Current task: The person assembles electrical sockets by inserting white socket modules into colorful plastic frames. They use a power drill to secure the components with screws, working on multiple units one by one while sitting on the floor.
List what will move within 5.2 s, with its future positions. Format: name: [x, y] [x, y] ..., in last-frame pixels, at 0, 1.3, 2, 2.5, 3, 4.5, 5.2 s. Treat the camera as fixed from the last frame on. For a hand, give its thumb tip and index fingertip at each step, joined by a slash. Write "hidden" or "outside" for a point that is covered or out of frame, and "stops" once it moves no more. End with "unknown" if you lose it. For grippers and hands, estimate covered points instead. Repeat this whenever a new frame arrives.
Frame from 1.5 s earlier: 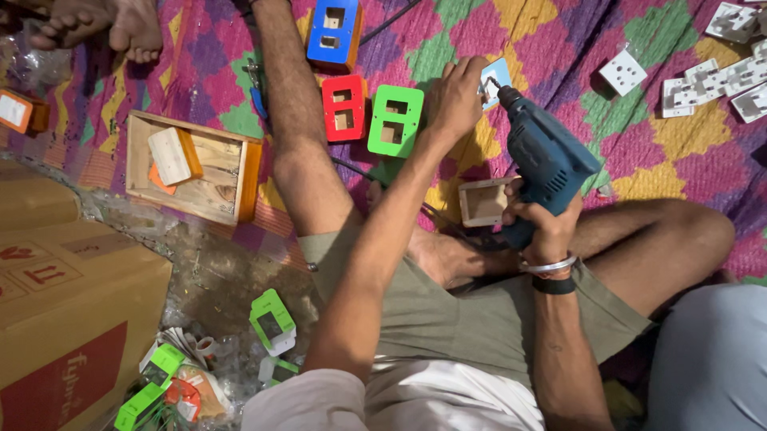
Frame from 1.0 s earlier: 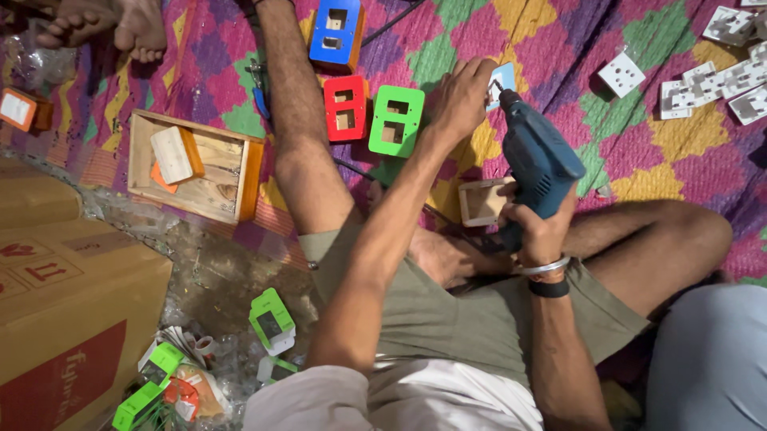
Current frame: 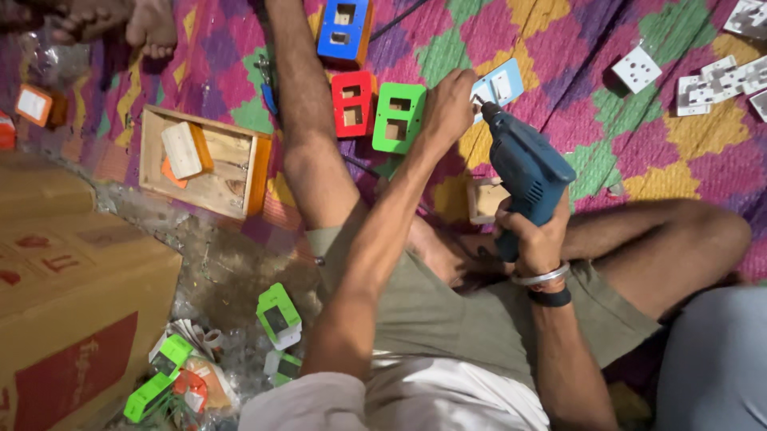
teal power drill: [527, 170] [579, 172] [584, 176] [586, 186] [579, 183] [630, 144] [564, 108]
light blue socket plate: [497, 89] [470, 112] [476, 113] [465, 115] [470, 105] [522, 196] [278, 71]
orange-sided wooden socket box: [488, 200] [488, 200] [488, 200] [488, 200] [488, 200] hidden [324, 43]
left hand: [473, 99]/[474, 76] [484, 113]/[482, 89] [487, 116]/[487, 98] [475, 121]/[477, 102] [476, 117]/[478, 107] [499, 224]/[527, 188] [302, 95]/[267, 77]
right hand: [507, 214]/[533, 168] [566, 224]/[563, 177] [570, 223]/[565, 185] [575, 230]/[566, 191] [570, 230]/[562, 189] [636, 200]/[599, 187] [391, 182]/[385, 186]

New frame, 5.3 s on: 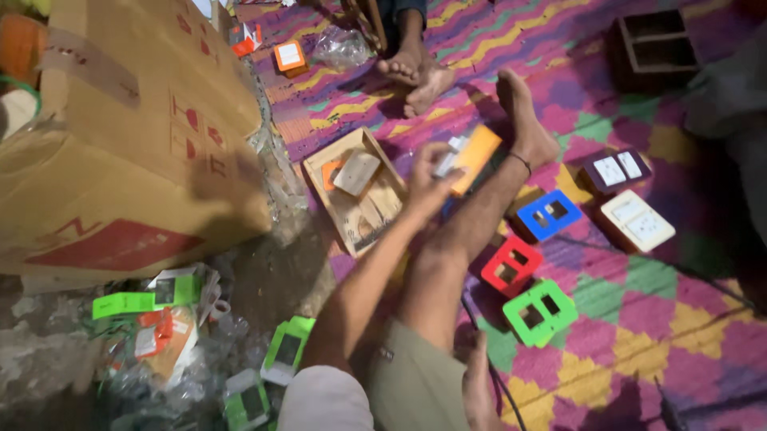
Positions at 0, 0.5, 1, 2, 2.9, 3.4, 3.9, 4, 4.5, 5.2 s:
teal power drill: [674, 418] hidden hidden outside outside outside outside outside outside outside
cream socket plate: [636, 220] [636, 220] [636, 220] [636, 220] [736, 373] [731, 366] [722, 368] [728, 366] [724, 367] [729, 380]
orange-sided wooden socket box: [616, 235] [616, 235] [616, 235] hidden [728, 404] [712, 398] [725, 400] stops
right hand: [485, 339]/[471, 334] [481, 320]/[473, 323] [485, 305]/[480, 305] outside outside outside outside outside outside outside

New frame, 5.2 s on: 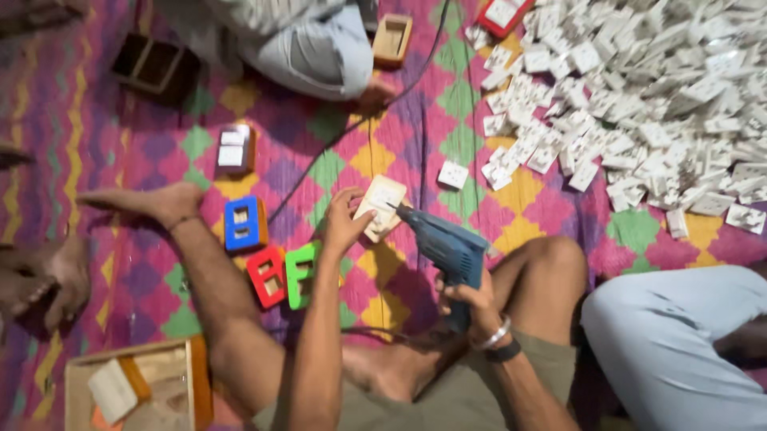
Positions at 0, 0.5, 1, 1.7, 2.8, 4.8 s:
teal power drill: [452, 251] [474, 250] [436, 257] [431, 265] [460, 259] hidden
cream socket plate: [381, 202] [361, 197] [361, 226] [356, 219] [360, 223] [14, 359]
left hand: [373, 213]/[362, 192] [354, 214]/[345, 191] [357, 231]/[354, 208] [354, 239]/[345, 218] [354, 232]/[347, 217] [116, 236]/[68, 248]
right hand: [450, 292]/[444, 263] [470, 286]/[462, 257] [441, 296]/[427, 262] [440, 307]/[422, 272] [469, 287]/[447, 276] [339, 361]/[339, 355]

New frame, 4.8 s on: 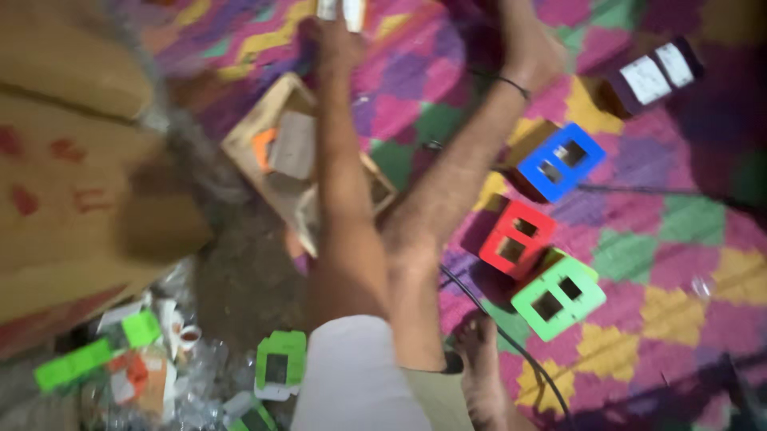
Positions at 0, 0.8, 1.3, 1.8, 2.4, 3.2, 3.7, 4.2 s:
teal power drill: hidden hidden hidden hidden [717, 363] outside outside outside
cream socket plate: [342, 12] outside hidden hidden hidden hidden hidden hidden
dark purple socket unit: [656, 75] [656, 75] [656, 75] [656, 75] [656, 75] [656, 75] [708, 280] [724, 355]
left hand: [563, 22]/outside [561, 40]/outside [569, 36]/outside unknown
right hand: [469, 325]/[474, 322] [477, 325]/[480, 334] [494, 311]/[486, 318] [507, 296]/[489, 303] [686, 401]/[694, 369] outside outside outside

